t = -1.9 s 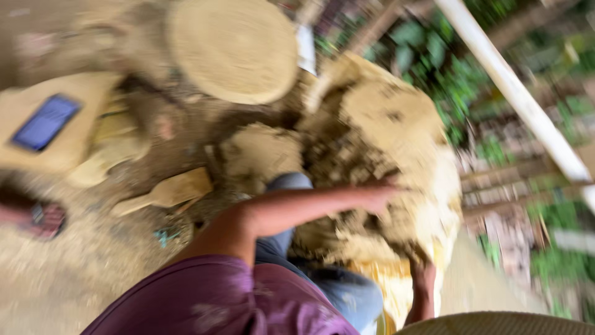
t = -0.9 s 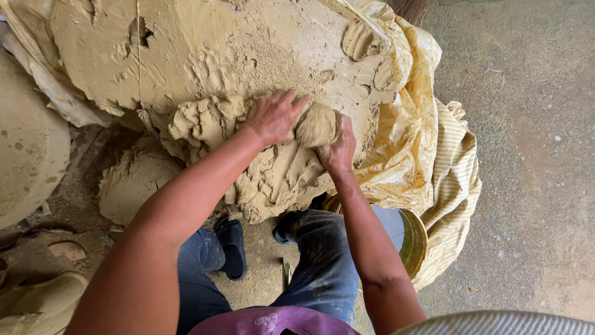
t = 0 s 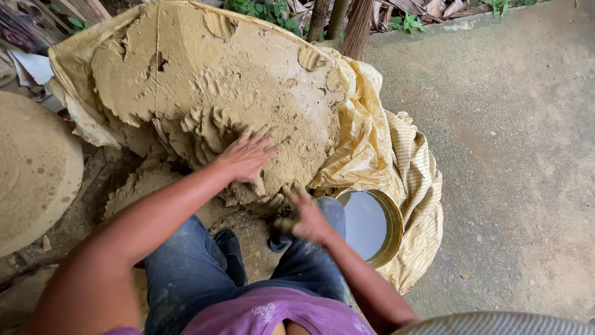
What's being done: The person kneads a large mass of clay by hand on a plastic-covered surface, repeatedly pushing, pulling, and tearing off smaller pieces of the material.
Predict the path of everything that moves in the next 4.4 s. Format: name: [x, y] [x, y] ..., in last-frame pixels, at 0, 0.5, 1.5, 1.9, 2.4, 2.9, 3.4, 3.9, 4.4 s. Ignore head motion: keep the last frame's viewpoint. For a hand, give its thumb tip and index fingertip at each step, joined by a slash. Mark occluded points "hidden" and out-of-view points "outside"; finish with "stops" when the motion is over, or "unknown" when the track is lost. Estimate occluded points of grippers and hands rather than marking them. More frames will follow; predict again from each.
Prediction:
kneaded lump of tan clay: [244, 156] [246, 150] [249, 156] [252, 143] [258, 136] [248, 153] [254, 152] [251, 153] [263, 157]
left hand: [261, 184]/[284, 141] [268, 167]/[282, 132] [264, 185]/[278, 138] [266, 171]/[280, 150] [284, 109]/[293, 102] [252, 195]/[269, 176] [232, 87]/[210, 55] [241, 128]/[230, 101] [252, 171]/[226, 132]
right hand: [278, 226]/[287, 186] [278, 160]/[301, 132] [269, 234]/[283, 187] [278, 181]/[300, 145] [311, 135]/[316, 129] [308, 192]/[312, 154] [308, 157]/[306, 139] [313, 152]/[309, 138] [313, 147]/[313, 145]

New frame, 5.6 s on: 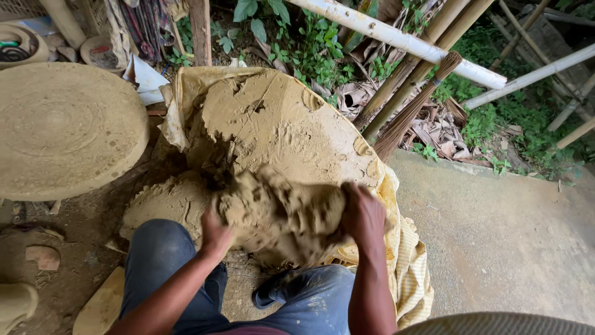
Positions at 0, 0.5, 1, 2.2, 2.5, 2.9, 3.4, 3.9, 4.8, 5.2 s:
kneaded lump of tan clay: [284, 214] [290, 213] [294, 210] [301, 183] [295, 211] [301, 217] [306, 188] [303, 181] [306, 188] [295, 189]
left hand: [248, 220]/[234, 198] [261, 243]/[249, 217] [290, 207]/[291, 155] [286, 153]/[298, 130] [268, 223]/[285, 199] [286, 238]/[312, 200] [311, 183]/[324, 151] [314, 149]/[326, 130] [293, 161]/[294, 166] [270, 95]/[268, 84]
right hand: [351, 197]/[344, 190] [268, 166]/[271, 138] [297, 183]/[317, 170] [328, 154]/[336, 134] [294, 255]/[306, 224] [306, 237]/[331, 203] [336, 184]/[343, 161] [331, 160]/[349, 146] [341, 172]/[349, 157] [340, 169]/[349, 157]

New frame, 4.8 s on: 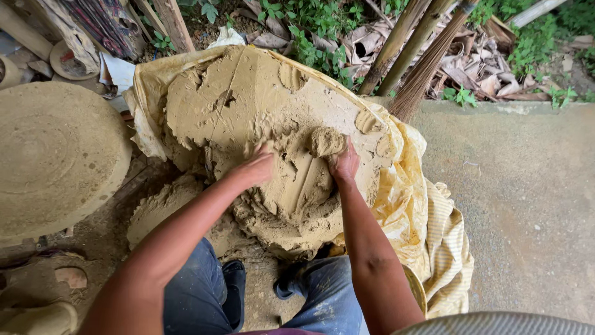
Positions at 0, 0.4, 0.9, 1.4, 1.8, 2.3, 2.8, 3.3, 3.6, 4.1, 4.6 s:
kneaded lump of tan clay: [293, 186] [285, 186] [286, 185] [287, 190] [285, 184] [289, 186] [292, 206] [290, 219] [297, 204] [298, 187] [290, 215]
left hand: [266, 164]/[268, 170] [171, 116]/[157, 104] [180, 77]/[187, 63] [265, 17]/[262, 2] [193, 42]/[177, 43] [309, 105]/[293, 62] [280, 182]/[278, 155] [289, 230]/[316, 188] [293, 230]/[316, 199] [314, 165]/[325, 142] [289, 196]/[316, 187]
right hand: [337, 155]/[344, 135] [334, 153]/[343, 136] [340, 149]/[344, 142] [336, 164]/[344, 142] [335, 165]/[342, 141] [338, 160]/[340, 138] [318, 196]/[335, 173] [318, 267]/[343, 224] [304, 234]/[331, 201] [326, 171]/[347, 154] [319, 229]/[340, 202]

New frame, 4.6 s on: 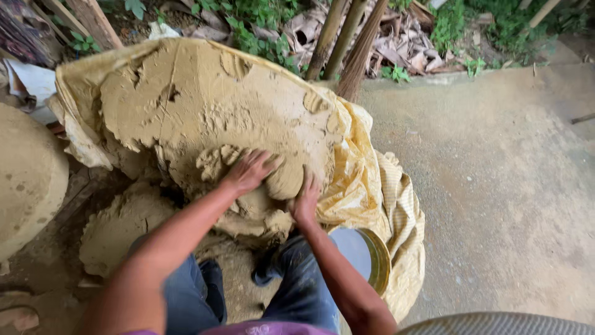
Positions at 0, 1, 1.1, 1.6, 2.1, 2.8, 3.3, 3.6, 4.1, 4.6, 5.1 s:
kneaded lump of tan clay: [258, 186] [256, 171] [258, 172] [255, 165] [248, 183] [264, 180] [266, 183] [255, 225] [235, 222] [82, 263] [125, 261]
left hand: [255, 168]/[280, 156] [272, 172]/[288, 145] [276, 164]/[290, 138] [264, 175]/[286, 165] [246, 107]/[241, 82] [256, 198]/[235, 153] [233, 181]/[236, 152] [228, 239]/[212, 209] outside [84, 306]/[76, 267] [88, 314]/[59, 294]
right hand: [288, 196]/[305, 168] [283, 177]/[305, 155] [290, 167]/[308, 153] [306, 200]/[315, 164] [289, 196]/[297, 171] [317, 173]/[305, 156] [304, 191]/[310, 168] [300, 231]/[298, 205] [304, 229]/[327, 182] [201, 220]/[178, 196] [301, 216]/[298, 195]

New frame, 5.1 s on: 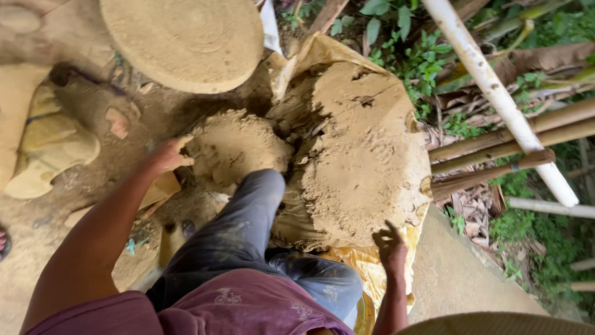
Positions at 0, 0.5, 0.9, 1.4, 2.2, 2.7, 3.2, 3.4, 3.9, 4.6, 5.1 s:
thin clay-cutting wire: [349, 100] [349, 100] [355, 90] [357, 102] [414, 102] [416, 120] [336, 119] [337, 138] [374, 201] [379, 203] [382, 196]
left hand: [196, 159]/[193, 131] [322, 111]/[315, 95] [326, 115]/[320, 104] [352, 112]/[357, 110] [409, 110]/[402, 110] [425, 108]/[438, 109] [323, 95]/[338, 98] [310, 113]/[336, 108] [333, 146]/[360, 133] [355, 146]/[382, 146] [341, 124]/[354, 126]
right hand: [375, 234]/[386, 220] [370, 257]/[383, 243] [371, 265]/[383, 252] [378, 228]/[389, 213] [395, 201]/[422, 181] [399, 133]/[395, 134] [400, 222]/[396, 222] [428, 247]/[425, 245] [432, 315]/[429, 305] [436, 319]/[438, 317] [442, 311]/[444, 308]

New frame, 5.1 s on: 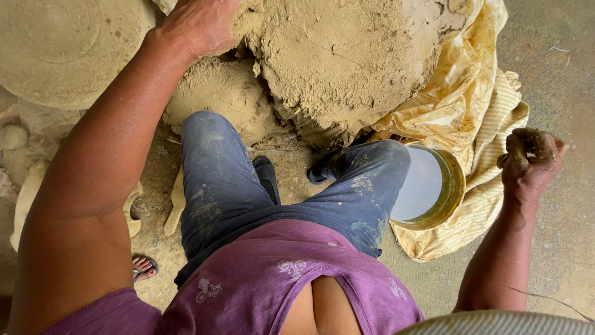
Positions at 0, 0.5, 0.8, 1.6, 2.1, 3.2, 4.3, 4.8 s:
thin clay-cutting wire: [349, 61] [393, 3] outside hidden hidden hidden hidden hidden
left hand: [212, 23]/[232, 7] outside outside outside outside [206, 38]/[198, 24] [220, 41]/[222, 35] [229, 48]/[230, 45]
right hand: [513, 145]/[513, 141] [508, 67]/[510, 72] [484, 16]/[485, 24] outside outside outside outside outside

